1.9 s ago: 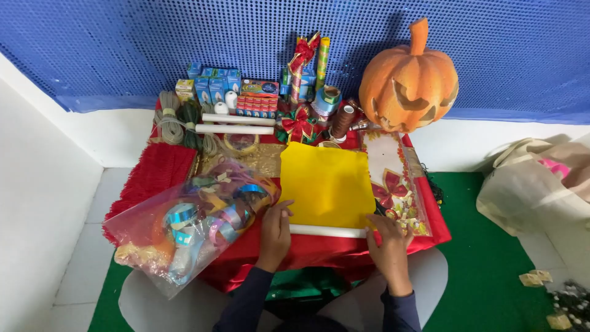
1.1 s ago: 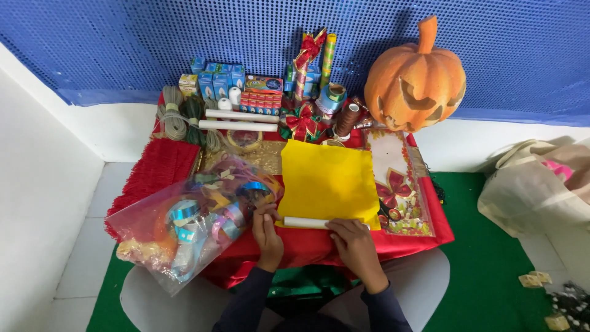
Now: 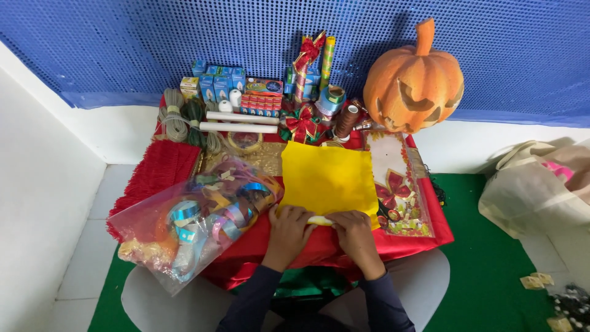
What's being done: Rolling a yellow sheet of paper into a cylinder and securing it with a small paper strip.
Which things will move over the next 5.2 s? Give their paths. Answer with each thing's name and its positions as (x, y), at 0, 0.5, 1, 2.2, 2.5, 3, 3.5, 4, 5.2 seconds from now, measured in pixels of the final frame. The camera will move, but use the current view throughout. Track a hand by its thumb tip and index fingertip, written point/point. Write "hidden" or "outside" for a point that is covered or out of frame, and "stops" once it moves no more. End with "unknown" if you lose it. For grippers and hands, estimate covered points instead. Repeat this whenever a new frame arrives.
left hand: (315, 223)/(312, 215) (315, 223)/(312, 218) (314, 222)/(312, 219) (314, 223)/(312, 220) (314, 222)/(312, 219) (315, 222)/(313, 219) (310, 222)/(307, 221) (290, 225)/(283, 210) (337, 252)/(328, 224)

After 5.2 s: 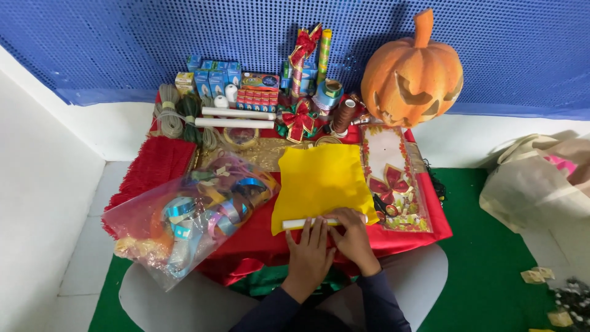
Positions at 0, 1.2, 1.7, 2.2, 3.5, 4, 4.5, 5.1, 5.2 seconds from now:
left hand: (335, 249)/(325, 221) (338, 242)/(324, 213) (324, 224)/(321, 214) (322, 226)/(319, 221) (322, 227)/(317, 206) stops
right hand: (329, 226)/(324, 217) (339, 224)/(335, 208) (341, 221)/(340, 209) (341, 222)/(337, 211) (329, 224)/(323, 214) stops

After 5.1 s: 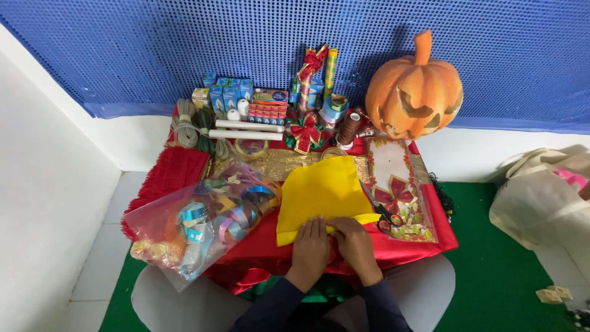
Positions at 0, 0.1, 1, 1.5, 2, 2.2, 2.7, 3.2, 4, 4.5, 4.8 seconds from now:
left hand: (328, 238)/(322, 218) (328, 238)/(321, 218) (296, 247)/(295, 232) (336, 263)/(330, 235) (334, 258)/(330, 234) (332, 259)/(331, 235) (333, 258)/(330, 234) (334, 257)/(330, 234) (333, 257)/(328, 227) (336, 257)/(325, 224) (334, 255)/(324, 223)
right hand: (338, 232)/(329, 222) (338, 233)/(328, 222) (335, 235)/(328, 224) (338, 236)/(329, 226) (336, 236)/(332, 226) (348, 235)/(348, 220) (358, 229)/(358, 215) (339, 239)/(334, 234) (336, 231)/(331, 225) (334, 231)/(329, 222) (334, 230)/(328, 221)

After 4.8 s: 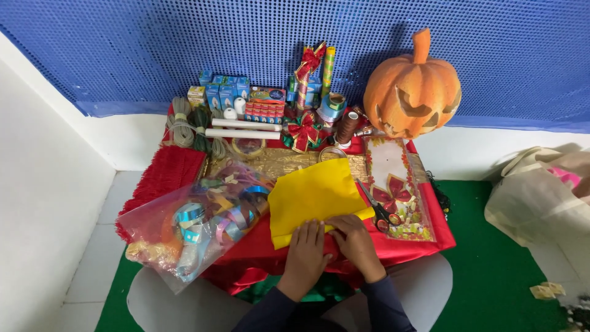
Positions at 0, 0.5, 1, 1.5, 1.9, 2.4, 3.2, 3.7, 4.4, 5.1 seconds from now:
left hand: (332, 255)/(322, 223) (334, 255)/(322, 221) (335, 253)/(319, 218) (334, 259)/(320, 218) (333, 262)/(321, 218) (330, 264)/(320, 221) (332, 268)/(322, 224) (336, 267)/(321, 224) (335, 261)/(319, 219) (336, 261)/(317, 216)

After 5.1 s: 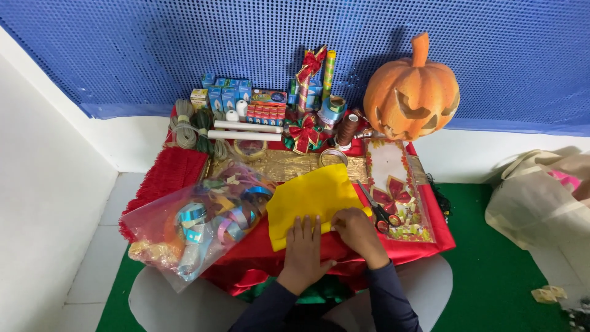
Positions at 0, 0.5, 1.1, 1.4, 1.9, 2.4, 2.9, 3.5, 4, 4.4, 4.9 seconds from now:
yellow paper sheet: (314, 204) (314, 203) (314, 202) (314, 201) (315, 204) (313, 208) (312, 208) (309, 211) stops
left hand: (336, 262)/(318, 217) (335, 261)/(316, 213) (334, 253)/(314, 207) (335, 250)/(313, 208) (333, 249)/(311, 211) (326, 247)/(310, 216) (310, 245)/(304, 228) (318, 242)/(310, 231) (272, 254)/(267, 250) (273, 262)/(269, 260) (276, 259)/(267, 255)
right hand: (335, 225)/(334, 228) (335, 223)/(331, 223) (333, 226)/(323, 216) (326, 230)/(315, 216) (326, 232)/(313, 220) (332, 230)/(323, 224) (332, 230)/(323, 223) (331, 231)/(319, 224) stops

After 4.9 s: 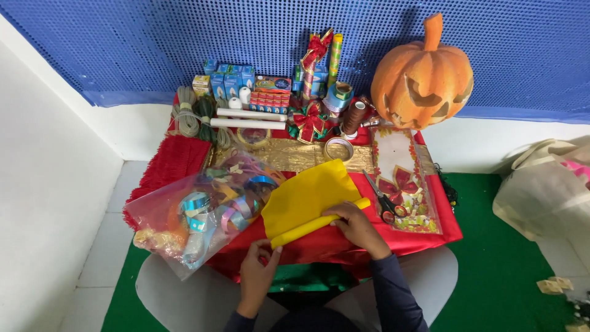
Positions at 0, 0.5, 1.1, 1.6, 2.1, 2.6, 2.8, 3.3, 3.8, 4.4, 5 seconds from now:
left hand: (279, 247)/(271, 243) (277, 244)/(276, 246) (274, 243)/(275, 253) (277, 247)/(276, 258) (271, 248)/(265, 245) (333, 240)/(335, 222) (331, 224)/(325, 218) (327, 227)/(326, 218) (326, 229)/(327, 220) (325, 225)/(324, 218) (316, 224)/(325, 215)
right hand: (332, 220)/(322, 215) (331, 220)/(322, 214) (332, 219)/(323, 214) (332, 219)/(322, 214) (333, 218)/(322, 215) (336, 218)/(324, 214) (336, 221)/(322, 217) (336, 222)/(324, 216) (338, 232)/(329, 217) (366, 229)/(362, 219) (341, 230)/(336, 223)

